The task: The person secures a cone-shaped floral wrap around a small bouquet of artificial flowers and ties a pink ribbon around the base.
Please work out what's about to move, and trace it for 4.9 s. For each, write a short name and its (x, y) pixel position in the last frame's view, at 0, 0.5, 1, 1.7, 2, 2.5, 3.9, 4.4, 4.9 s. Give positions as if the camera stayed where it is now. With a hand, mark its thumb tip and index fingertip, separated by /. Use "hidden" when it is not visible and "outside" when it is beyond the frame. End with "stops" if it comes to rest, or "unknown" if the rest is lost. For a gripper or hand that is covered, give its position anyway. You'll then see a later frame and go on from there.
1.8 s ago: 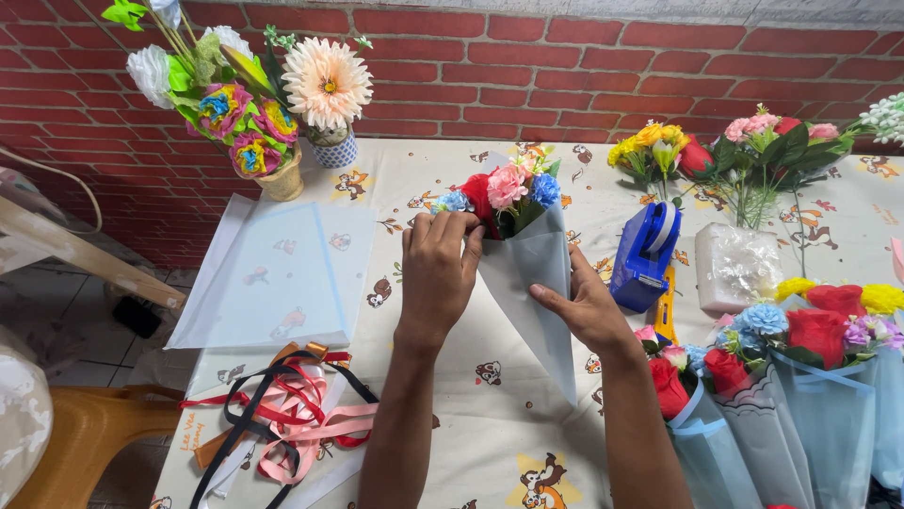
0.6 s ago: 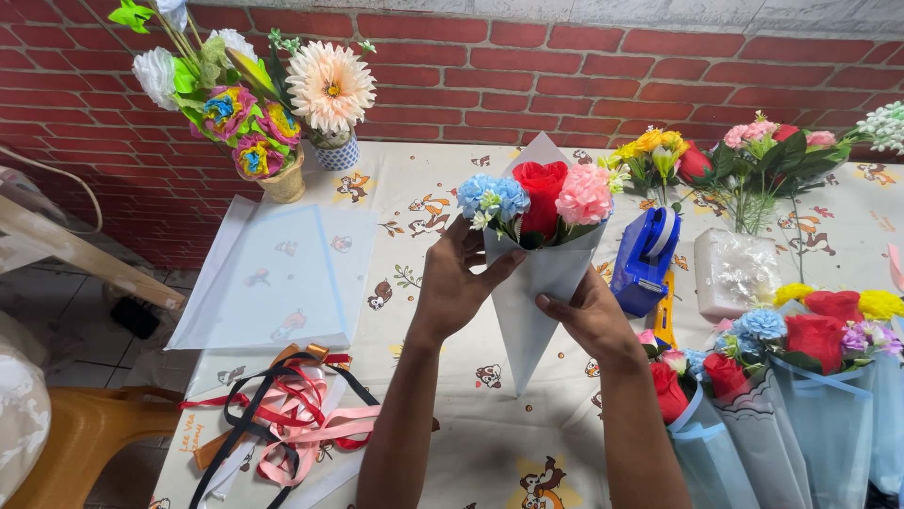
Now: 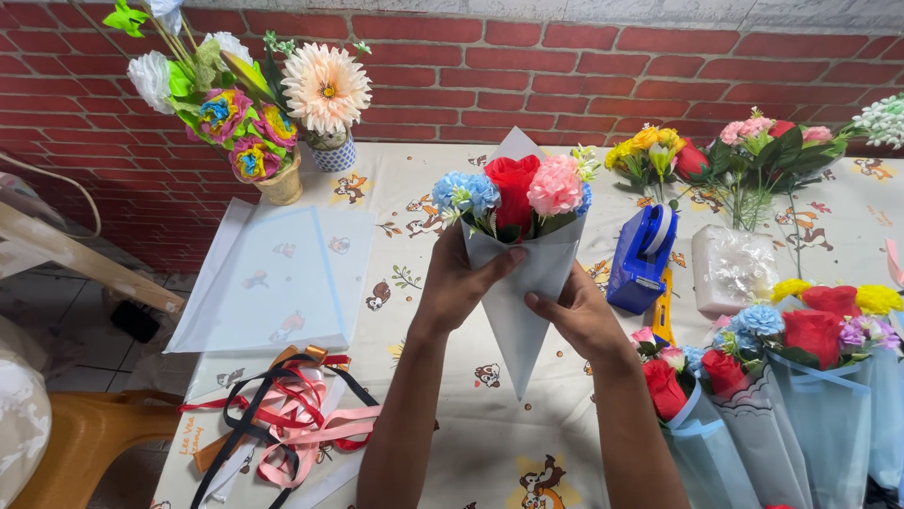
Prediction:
flower bouquet in pale blue cone wrap: (518, 256) (512, 258) (516, 257) (504, 250) (498, 249) (492, 250) (417, 234) (397, 238) (387, 233)
left hand: (526, 256)/(506, 214) (521, 245)/(502, 213) (522, 251)/(495, 195) (509, 264)/(491, 220) (505, 261)/(492, 218) (481, 263)/(477, 237) (393, 219)/(379, 196) (366, 211)/(355, 190) (353, 210)/(340, 194)
right hand: (526, 303)/(531, 255) (521, 302)/(519, 263) (526, 300)/(526, 262) (504, 364)/(483, 328) (498, 372)/(478, 341) (492, 378)/(481, 370) (498, 379)/(501, 371) (502, 345)/(498, 335) (496, 356)/(499, 345)

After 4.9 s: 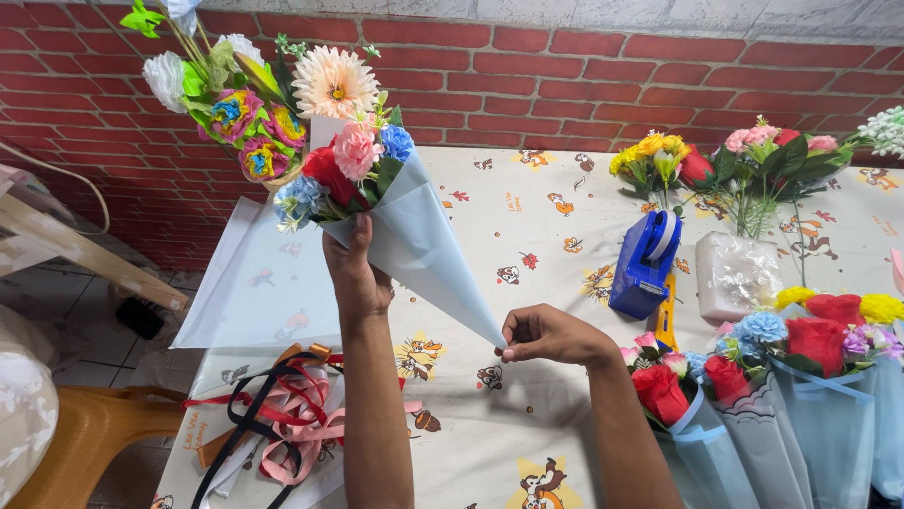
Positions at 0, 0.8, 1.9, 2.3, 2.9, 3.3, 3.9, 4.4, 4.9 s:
flower bouquet in pale blue cone wrap: (395, 235) (456, 255) (496, 264) (477, 266) (494, 263) (495, 255) (491, 245) stops
pink ribbon: (308, 430) (308, 430) (308, 430) (308, 430) (308, 430) (308, 430) (308, 430) (331, 429) (359, 391)
left hand: (362, 212)/(350, 196) (435, 210)/(421, 193) (466, 209)/(470, 204) (449, 209)/(445, 208) (470, 223)/(439, 209) (481, 276)/(468, 252) (464, 264)/(458, 265) (360, 403)/(361, 397) (364, 384)/(364, 383)
right hand: (501, 360)/(504, 348) (508, 326)/(491, 287) (500, 333)/(491, 313) (493, 360)/(484, 342) (497, 347)/(502, 332) (487, 345)/(502, 309) (498, 302)/(514, 303) (435, 360)/(428, 349) (435, 360)/(430, 348)

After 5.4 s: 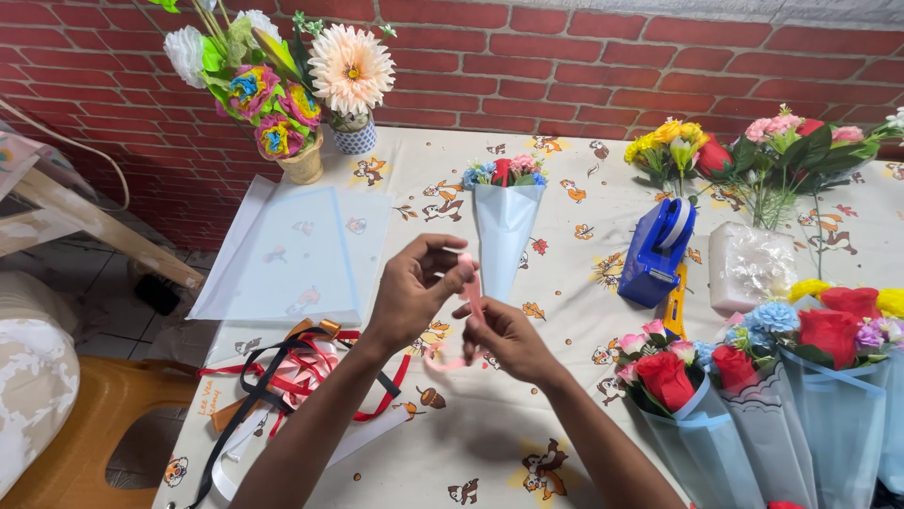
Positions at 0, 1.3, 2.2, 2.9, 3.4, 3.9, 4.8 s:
flower bouquet in pale blue cone wrap: (504, 226) (504, 226) (514, 236) (516, 246) stops
pink ribbon: (472, 300) (558, 314) (559, 313) (551, 362) stops
left hand: (474, 267)/(468, 246) (493, 300)/(478, 283) (518, 306)/(481, 282) (527, 326)/(512, 320) (520, 313)/(520, 324) (508, 243)/(492, 251) (477, 239)/(470, 236)
right hand: (468, 322)/(455, 319) (518, 304)/(515, 287) (555, 287)/(544, 283) (514, 295)/(513, 300) stops

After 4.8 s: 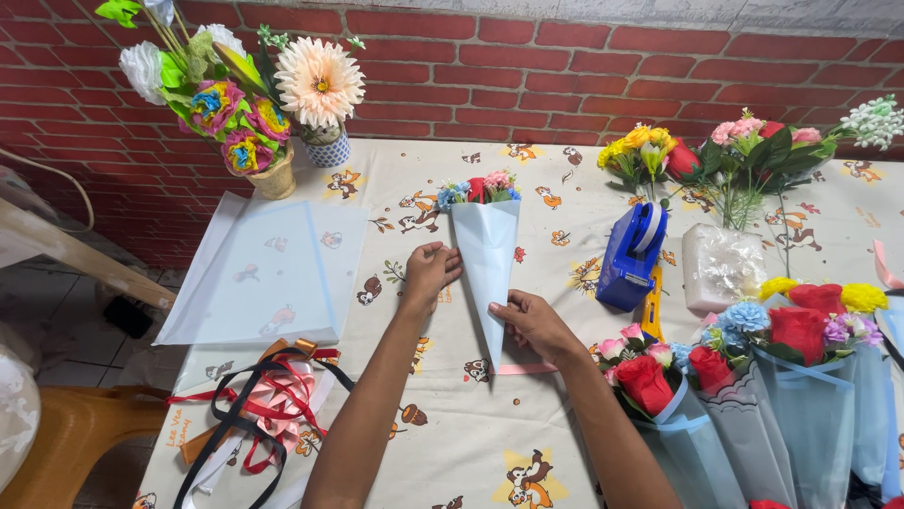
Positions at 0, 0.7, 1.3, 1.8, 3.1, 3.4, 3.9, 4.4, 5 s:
pink ribbon: (525, 369) (525, 369) (529, 366) (510, 349) (515, 323) (507, 317) (497, 304) (497, 282) (496, 269)
left hand: (448, 248)/(443, 244) (478, 310)/(490, 297) (466, 299)/(464, 296) (445, 288)/(438, 287) (442, 272)/(444, 273) (463, 277)/(464, 277) (476, 270)/(477, 273) (486, 273)/(487, 276) (497, 265)/(494, 269)
right hand: (490, 306)/(491, 304) (498, 292)/(492, 302) (493, 303)/(491, 304) (494, 322)/(499, 321) (564, 328)/(554, 317) (536, 310)/(522, 307) (519, 289)/(524, 292) (504, 280)/(508, 268) (503, 283)/(498, 259)

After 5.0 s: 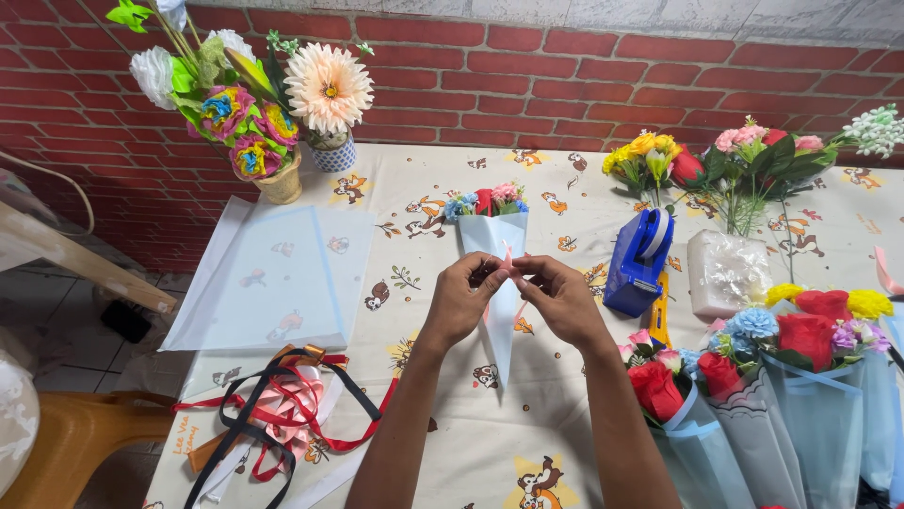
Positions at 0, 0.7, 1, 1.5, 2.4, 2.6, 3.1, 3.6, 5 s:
pink ribbon: (508, 271) (509, 268) (509, 272) (510, 270) (514, 273) (515, 273) (510, 277) (509, 278) (492, 312)
left hand: (511, 267)/(506, 271) (513, 271)/(504, 266) (515, 275)/(496, 262) (519, 276)/(500, 247) (516, 282)/(500, 244) (516, 280)/(498, 243) (513, 281)/(498, 244) (510, 278)/(492, 244) (419, 298)/(416, 282)
right hand: (515, 285)/(510, 262) (514, 282)/(519, 254) (517, 286)/(521, 252) (511, 279)/(513, 265) (517, 270)/(525, 259) (519, 268)/(528, 266) (515, 288)/(511, 276) (511, 313)/(513, 287) (575, 294)/(597, 287)

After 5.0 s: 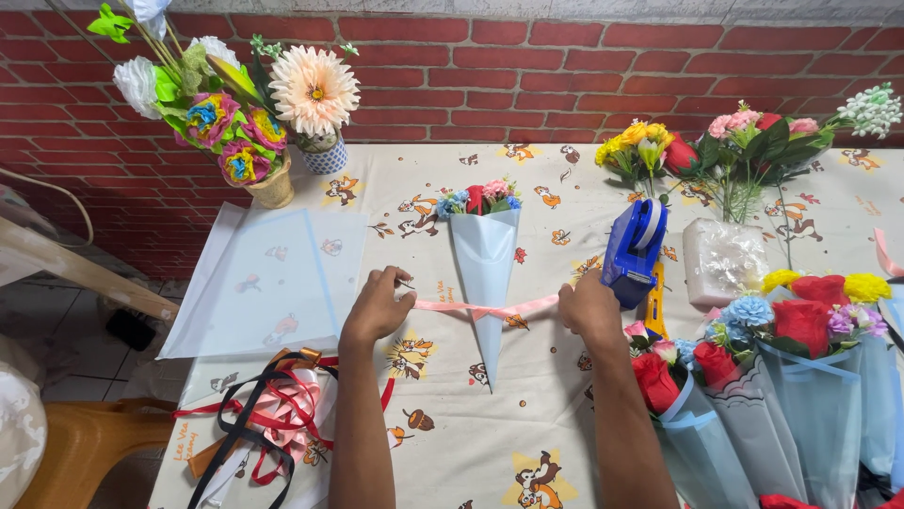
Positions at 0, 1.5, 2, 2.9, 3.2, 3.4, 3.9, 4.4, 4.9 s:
left hand: (412, 299)/(408, 283) (462, 323)/(460, 317) (468, 315)/(464, 312) (483, 293)/(473, 299) (479, 288)/(472, 295) (481, 292)/(475, 296) (482, 296)/(478, 300) (484, 293)/(485, 300) (492, 303)/(494, 298)
right hand: (569, 289)/(592, 281) (517, 328)/(511, 323) (515, 325)/(517, 323) (513, 325)/(523, 328) (514, 322)/(524, 327) (514, 314)/(526, 324) (495, 304)/(497, 309) (499, 301)/(494, 297) (497, 310)/(491, 298)

